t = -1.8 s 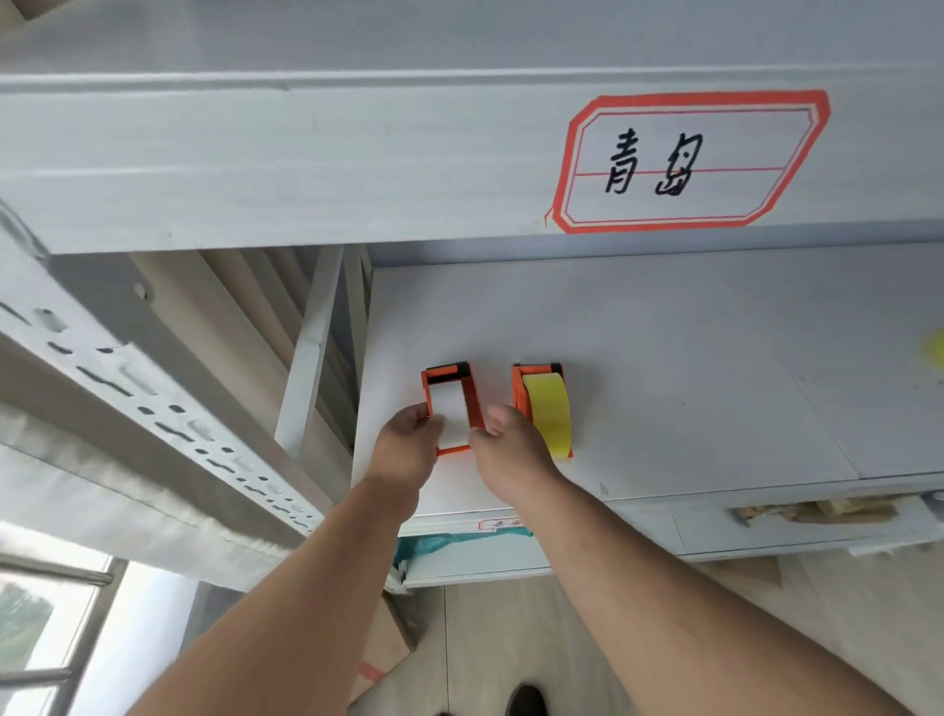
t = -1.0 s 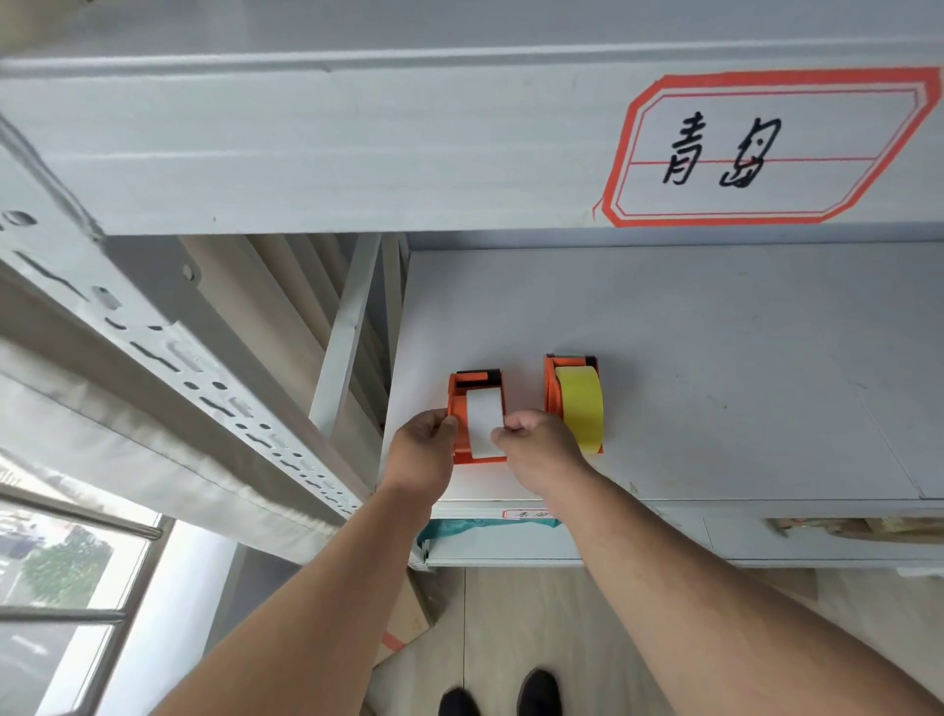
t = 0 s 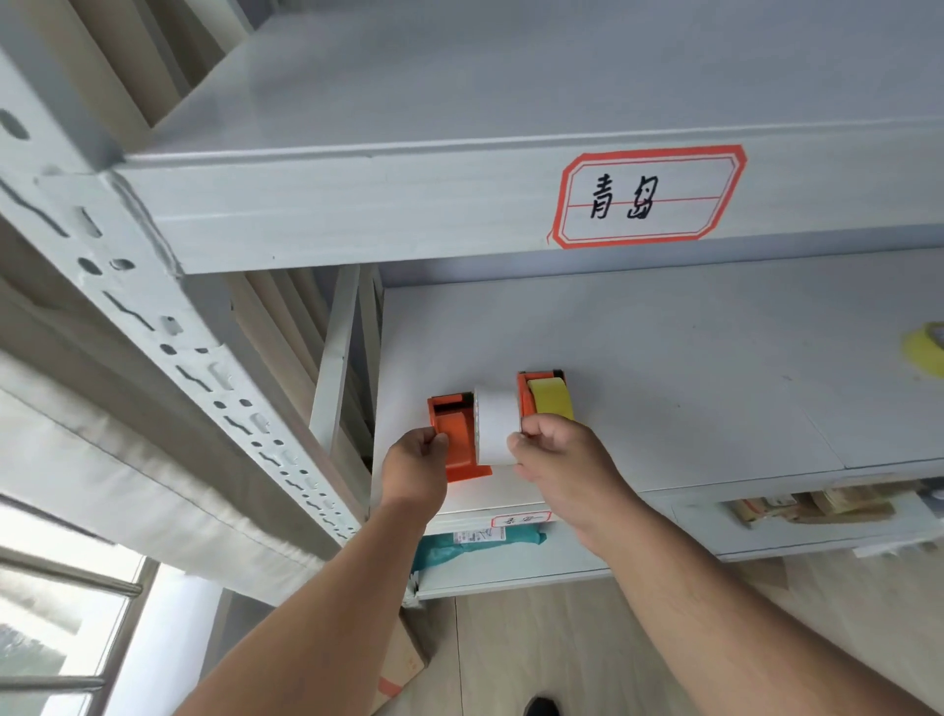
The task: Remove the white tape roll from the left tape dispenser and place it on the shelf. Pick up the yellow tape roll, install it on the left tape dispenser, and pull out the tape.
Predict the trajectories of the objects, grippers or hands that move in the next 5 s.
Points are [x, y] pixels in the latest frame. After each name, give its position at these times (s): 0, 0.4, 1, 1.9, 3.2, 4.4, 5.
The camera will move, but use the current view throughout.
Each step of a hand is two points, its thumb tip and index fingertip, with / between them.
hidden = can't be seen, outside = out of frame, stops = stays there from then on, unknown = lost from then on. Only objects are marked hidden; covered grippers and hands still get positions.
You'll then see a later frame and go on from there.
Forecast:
white tape roll: [497, 425] [535, 457] [908, 537] outside outside outside outside
yellow tape roll: [926, 348] [926, 348] [926, 348] [926, 348] [926, 348] [942, 328] outside
left hand: [437, 430]/[443, 431] [432, 432]/[434, 432] [904, 528]/[908, 558] outside outside outside outside
right hand: [507, 433]/[506, 440] [547, 474]/[543, 484] [922, 568]/[914, 565] outside outside outside outside

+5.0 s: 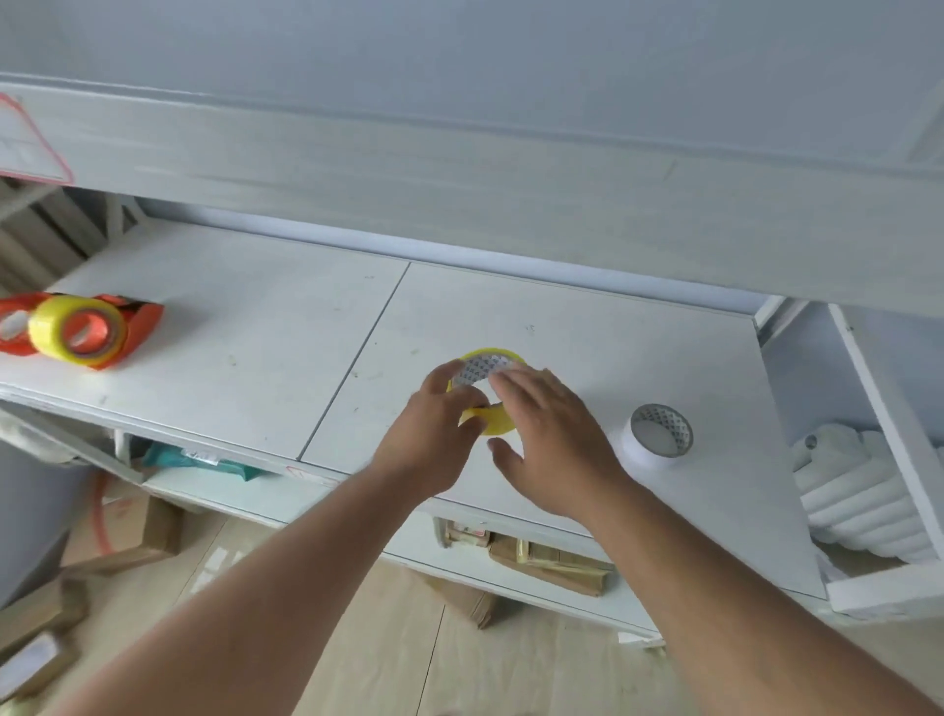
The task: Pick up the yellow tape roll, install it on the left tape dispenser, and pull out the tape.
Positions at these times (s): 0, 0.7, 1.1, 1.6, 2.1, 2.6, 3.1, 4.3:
white tape roll: [547, 424] [531, 438] [531, 438] hidden hidden hidden hidden hidden
yellow tape roll: [488, 388] [143, 483] outside outside outside outside outside outside
left hand: [478, 411]/[489, 400] [100, 493]/[136, 486] outside outside outside outside outside outside
right hand: [500, 437]/[501, 382] [161, 490]/[135, 493] outside outside outside outside outside outside

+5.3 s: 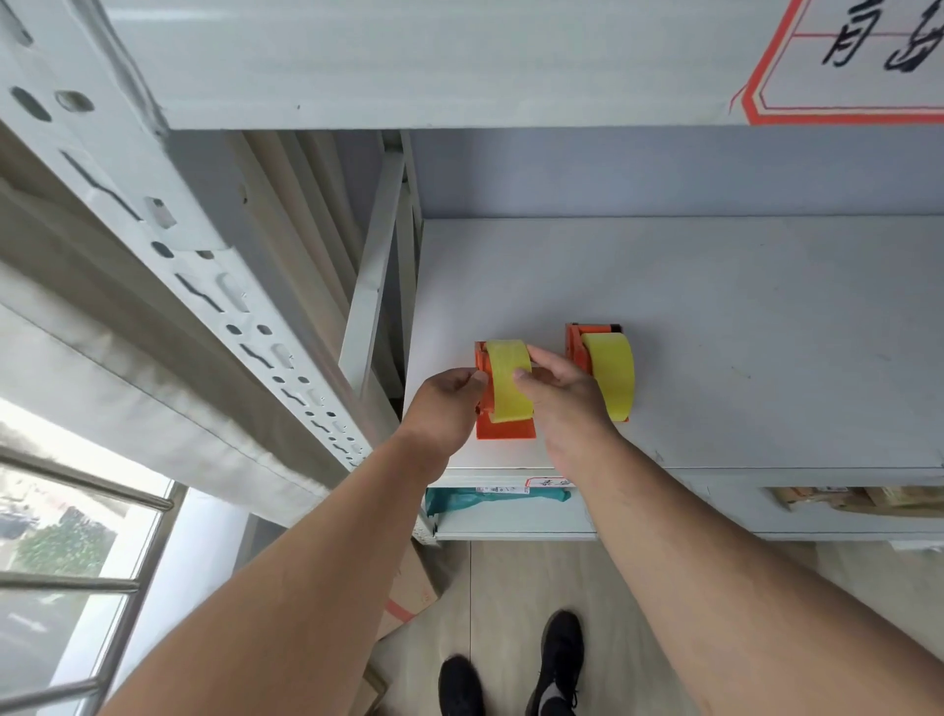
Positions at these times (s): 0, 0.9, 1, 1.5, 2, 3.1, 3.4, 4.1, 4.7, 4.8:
yellow tape roll: [509, 379] [499, 392] [496, 391] [499, 396] [498, 397] [510, 401] [521, 392] [534, 383] [526, 401] [525, 392]
left hand: [479, 372]/[502, 387] [491, 417]/[508, 397] [490, 411]/[507, 394] [491, 414]/[506, 399] [488, 423]/[502, 400] [494, 427]/[499, 419] [456, 378]/[473, 388] [453, 367]/[470, 374] [462, 372]/[471, 381] [463, 371]/[475, 380]
right hand: [514, 370]/[524, 345] [513, 387]/[511, 376] [511, 401]/[511, 367] [504, 406]/[508, 382] [504, 364]/[518, 404] [485, 385]/[508, 377] [507, 372]/[527, 377] [520, 350]/[537, 360] [507, 349]/[538, 371] [493, 345]/[522, 367]

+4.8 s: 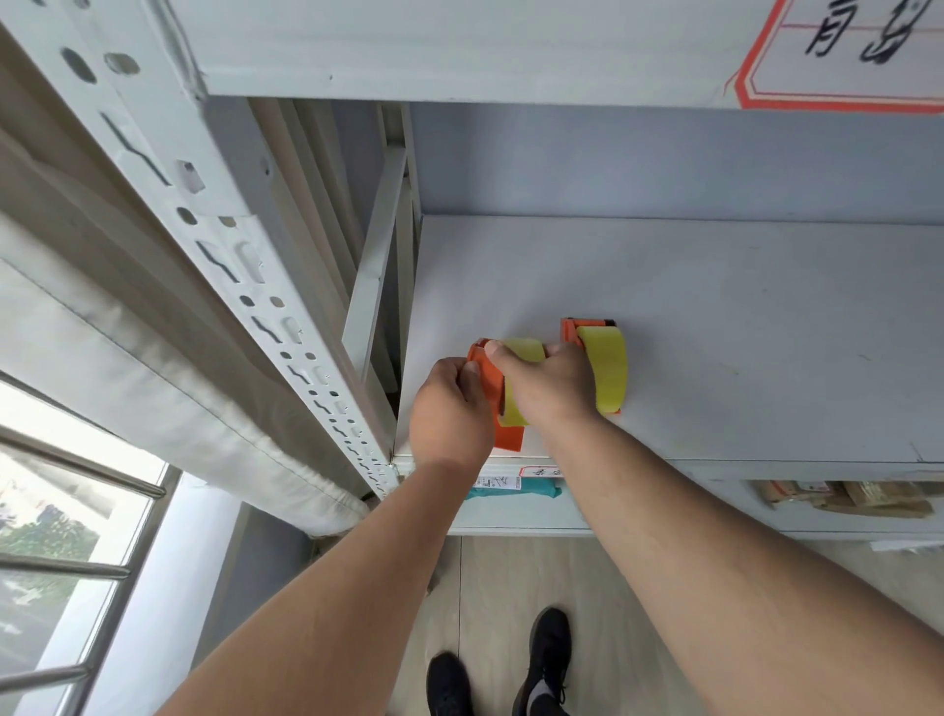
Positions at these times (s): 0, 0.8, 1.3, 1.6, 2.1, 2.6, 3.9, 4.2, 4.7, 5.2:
orange tape dispenser: [494, 394] [479, 392] [474, 386] [480, 384] [483, 389] [492, 393] [492, 391] [489, 390] stops
yellow tape roll: [522, 381] [518, 382] [512, 366] [519, 377] [518, 392] [489, 383] [495, 388] [487, 395] stops
left hand: [463, 358]/[474, 368] [452, 366]/[462, 372] [445, 362]/[456, 369] [445, 362]/[456, 366] [453, 366]/[462, 372] [457, 366]/[474, 375] [462, 380]/[480, 392] [462, 397]/[480, 400] [468, 378]/[481, 402] [463, 372]/[474, 403]
right hand: [492, 334]/[519, 357] [490, 354]/[523, 341] [499, 338]/[510, 317] [513, 345]/[499, 329] [543, 368]/[522, 349] [496, 362]/[487, 377] [499, 431]/[503, 424] [500, 408]/[503, 415] [516, 428]/[502, 393] [510, 425]/[494, 392]

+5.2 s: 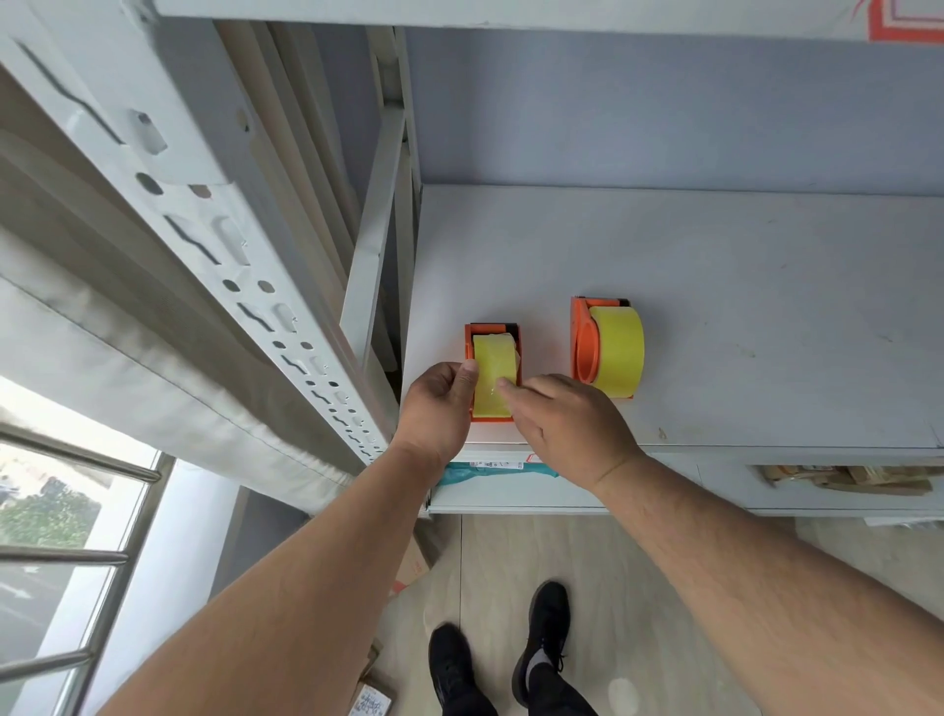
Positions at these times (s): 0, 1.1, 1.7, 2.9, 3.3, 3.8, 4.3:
yellow tape roll: [494, 373] [497, 377] [494, 373] [493, 376] [497, 387] [498, 399] [503, 395]
left hand: [470, 356]/[482, 388] [470, 354]/[481, 388] [490, 352]/[478, 392] [489, 358]/[479, 389] [476, 355]/[496, 388] [502, 448]/[494, 417] [506, 391]/[504, 403]
right hand: [519, 412]/[503, 377] [521, 404]/[513, 416] [516, 408]/[524, 393] [523, 397]/[520, 395] [514, 368]/[520, 376] [575, 284]/[561, 288] [538, 300]/[555, 299]

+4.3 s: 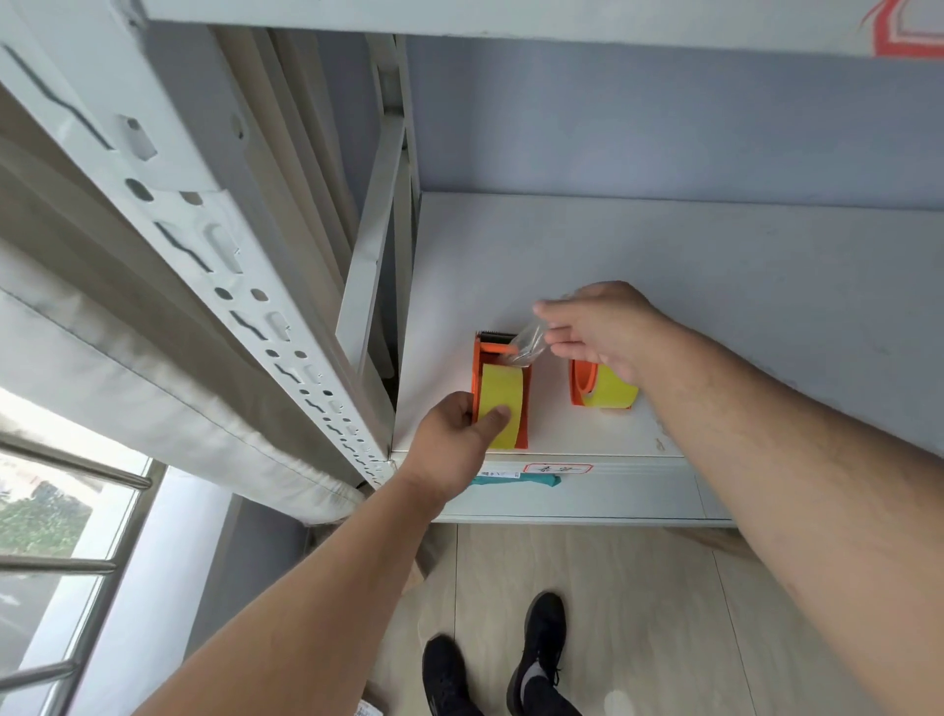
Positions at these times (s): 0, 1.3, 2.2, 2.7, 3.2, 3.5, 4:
orange tape dispenser: [501, 388] [501, 402] [499, 382] [490, 389] [501, 369] [481, 375] [484, 388]
yellow tape roll: [500, 404] [487, 417] [480, 411] [470, 414] [476, 397] [466, 398] [455, 414]
left hand: [503, 400]/[501, 413] [494, 407]/[489, 423] [469, 397]/[471, 422] [453, 408]/[467, 418] [444, 354]/[466, 402] [452, 366]/[470, 404] [462, 403]/[467, 416]
right hand: [536, 309]/[553, 308] [517, 292]/[511, 285] [540, 250]/[538, 251] [564, 261]/[547, 242] [537, 259]/[527, 250] [533, 248]/[532, 241] [540, 234]/[537, 233]

